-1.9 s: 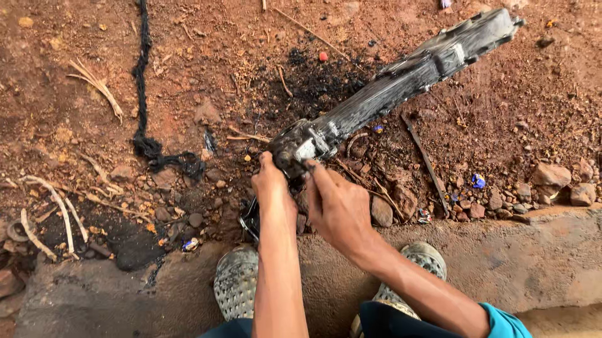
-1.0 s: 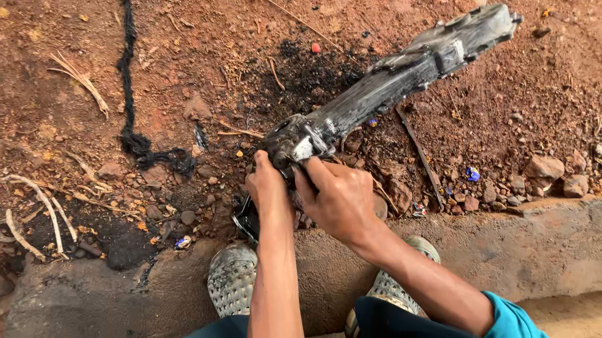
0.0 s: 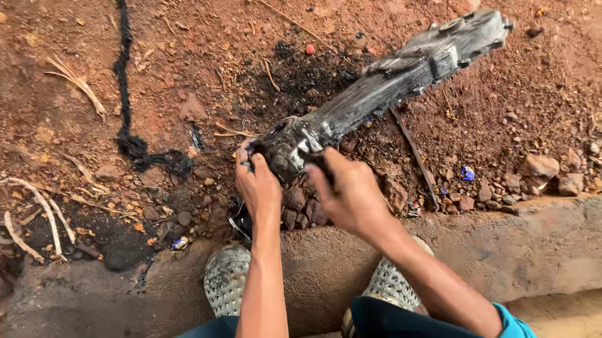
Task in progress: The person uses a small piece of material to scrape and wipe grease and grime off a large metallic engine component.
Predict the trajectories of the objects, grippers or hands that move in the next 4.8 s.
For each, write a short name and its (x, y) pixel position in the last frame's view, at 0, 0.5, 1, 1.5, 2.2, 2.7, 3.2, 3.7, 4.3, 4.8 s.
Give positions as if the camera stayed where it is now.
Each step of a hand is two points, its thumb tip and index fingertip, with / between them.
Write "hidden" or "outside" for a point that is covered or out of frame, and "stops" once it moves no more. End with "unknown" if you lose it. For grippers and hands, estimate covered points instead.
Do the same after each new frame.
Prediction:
small flat dark scraper blade: (321, 165) (293, 178) (305, 177) (314, 161) (307, 169) (302, 174) (313, 177) (310, 177) (311, 168) (313, 164)
left hand: (255, 156)/(250, 144) (253, 154)/(257, 142) (252, 153)/(257, 141) (253, 153)/(256, 148) (252, 151)/(260, 146) (251, 150)/(257, 140) (251, 150)/(259, 143) (255, 147)/(260, 139) (250, 145)/(253, 149) (244, 146)/(251, 149)
right hand: (311, 172)/(319, 173) (293, 185)/(307, 195) (297, 177)/(303, 188) (301, 164)/(301, 170) (288, 166)/(296, 174) (291, 169)/(301, 183) (311, 178)/(313, 198) (298, 164)/(291, 181) (297, 158)/(297, 178) (300, 154)/(296, 174)

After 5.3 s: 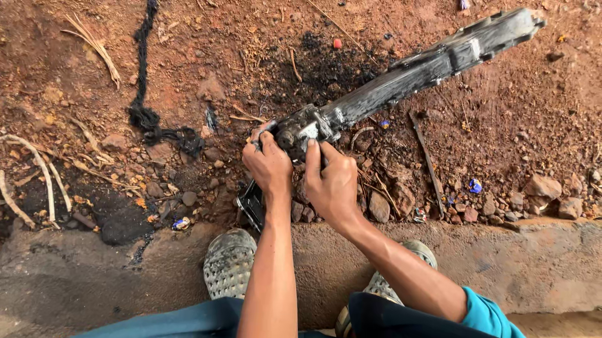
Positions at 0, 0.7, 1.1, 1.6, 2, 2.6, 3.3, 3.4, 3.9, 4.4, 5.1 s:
large greasy metal engine cover with strainer: (388, 92) (385, 88) (385, 90) (384, 90) (370, 96) (378, 87) (397, 154) (379, 134) (249, 61) (247, 89) (249, 106)
small flat dark scraper blade: (322, 158) (317, 155) (324, 151) (368, 114) (408, 80) (501, 44) (565, 194) (577, 173) outside (557, 95) (583, 94)
left hand: (263, 132)/(267, 130) (262, 131)/(267, 130) (264, 132)/(265, 129) (267, 138)/(272, 133) (288, 155)/(264, 133) (314, 122)/(279, 93) (412, 100)/(408, 44) (387, 88)/(379, 39) (424, 79)/outside (427, 145)/outside (443, 145)/outside
right hand: (311, 143)/(309, 163) (308, 145)/(306, 162) (310, 143)/(305, 158) (349, 118)/(338, 141) (414, 90)/(411, 96) (458, 91)/(467, 76) (551, 204)/(541, 181) (558, 185)/(550, 158) (565, 119)/outside (509, 107)/(590, 54) (533, 97)/outside

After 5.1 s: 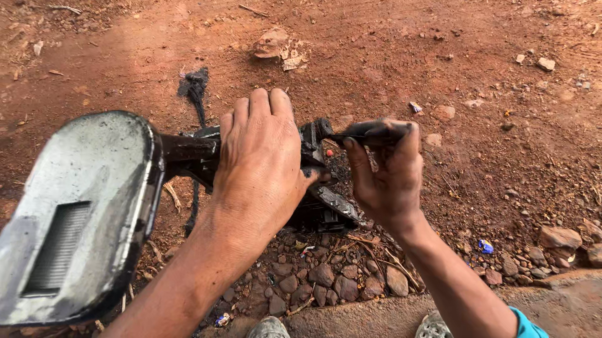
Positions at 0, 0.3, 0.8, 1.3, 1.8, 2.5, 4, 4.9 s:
large greasy metal engine cover with strainer: (209, 163) (205, 173) (205, 175) (209, 171) (215, 176) (211, 169) (214, 174) (214, 177)
small flat dark scraper blade: (367, 135) (358, 132) (355, 132) (361, 142) (375, 134) (356, 155) (376, 133) (373, 143)
left hand: (318, 174)/(281, 112) (308, 174)/(275, 118) (312, 177)/(277, 118) (313, 173)/(283, 116) (318, 186)/(290, 119) (295, 165)/(290, 123) (287, 165)/(286, 128) (290, 171)/(290, 126)
right hand: (351, 142)/(370, 131) (336, 142)/(359, 129) (339, 140)/(358, 129) (338, 145)/(365, 135) (354, 141)/(380, 128) (340, 156)/(363, 152) (353, 129)/(373, 124) (356, 141)/(363, 133)

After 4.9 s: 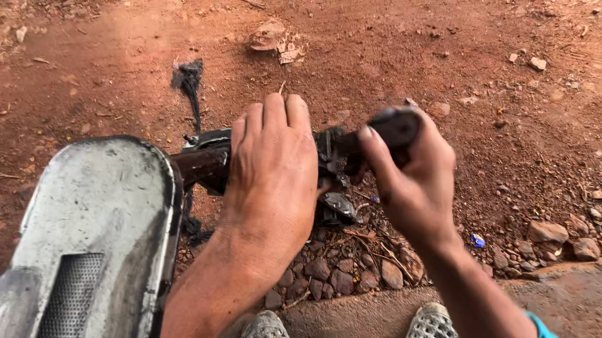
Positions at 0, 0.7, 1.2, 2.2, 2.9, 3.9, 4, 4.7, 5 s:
large greasy metal engine cover with strainer: (214, 167) (214, 171) (217, 179) (217, 190) (217, 172) (215, 175) (212, 178) (218, 174) (217, 175)
small flat dark scraper blade: (382, 134) (367, 180) (368, 181) (367, 188) (384, 162) (386, 158) (370, 161) (374, 160) (378, 169)
left hand: (294, 162)/(295, 114) (293, 158)/(297, 123) (296, 160)/(299, 128) (296, 172)/(296, 139) (320, 188)/(301, 129) (299, 165)/(294, 126) (308, 172)/(296, 128) (297, 163)/(296, 127) (305, 172)/(299, 127)
right hand: (364, 132)/(372, 123) (351, 180)/(351, 164) (354, 177)/(357, 164) (354, 177)/(355, 162) (372, 167)/(372, 154) (371, 154)/(377, 153) (355, 157)/(360, 155) (360, 161)/(364, 154) (360, 174)/(360, 175)

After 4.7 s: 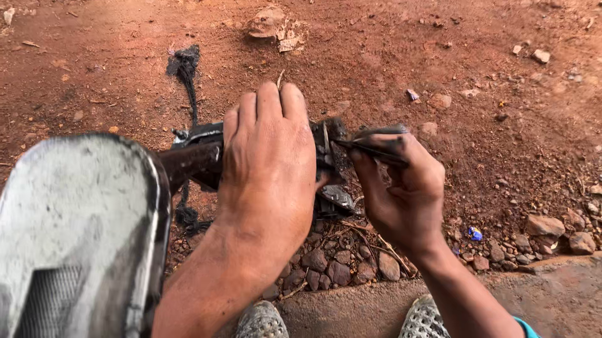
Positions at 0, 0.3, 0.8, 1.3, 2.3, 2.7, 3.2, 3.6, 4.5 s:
large greasy metal engine cover with strainer: (209, 161) (208, 163) (207, 164) (209, 160) (211, 169) (215, 160) (216, 158) (216, 152) (215, 157)
small flat dark scraper blade: (371, 148) (375, 158) (371, 149) (384, 184) (366, 207) (393, 144) (374, 173) (400, 164) (392, 140)
left hand: (292, 151)/(290, 113) (300, 161)/(294, 114) (318, 186)/(299, 117) (320, 190)/(302, 123) (316, 195)/(305, 128) (328, 203)/(310, 127) (319, 200)/(309, 124) (335, 194)/(313, 115) (323, 182)/(309, 121)
right hand: (356, 149)/(360, 142) (356, 163)/(356, 164) (355, 148)/(353, 154) (365, 185)/(369, 173) (355, 202)/(358, 188) (390, 139)/(383, 140) (366, 188)/(364, 193) (403, 167)/(414, 153) (382, 145)/(389, 150)

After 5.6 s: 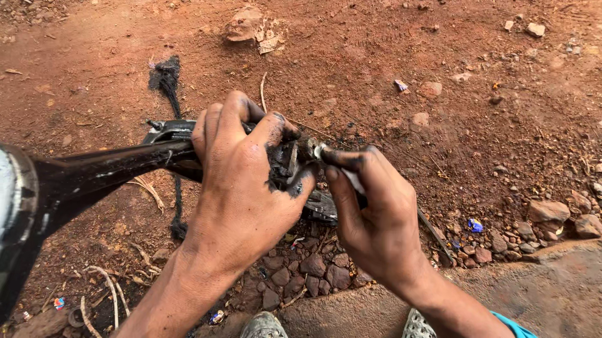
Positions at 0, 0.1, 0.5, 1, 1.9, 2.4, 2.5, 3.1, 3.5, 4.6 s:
large greasy metal engine cover with strainer: (181, 156) (186, 153) (195, 150) (193, 162) (201, 174) (198, 168) (194, 162) (199, 163) (197, 160) (198, 166)
small flat dark scraper blade: (346, 174) (346, 153) (358, 187) (351, 198) (368, 205) (381, 198) (371, 197) (372, 180) (375, 195) (367, 204)
left hand: (310, 176)/(289, 139) (313, 182)/(294, 146) (321, 178)/(301, 147) (315, 182)/(296, 159) (324, 200)/(309, 171) (324, 189)/(309, 158) (326, 194)/(309, 161) (326, 193)/(309, 163) (329, 193)/(310, 158) (327, 201)/(312, 164)
right hand: (333, 170)/(334, 161) (332, 150)/(330, 143) (347, 187)/(348, 177) (345, 200)/(346, 186) (356, 202)/(359, 187) (371, 196)/(370, 179) (363, 200)/(365, 182) (359, 190)/(377, 155) (370, 196)/(364, 173) (354, 207)/(358, 191)

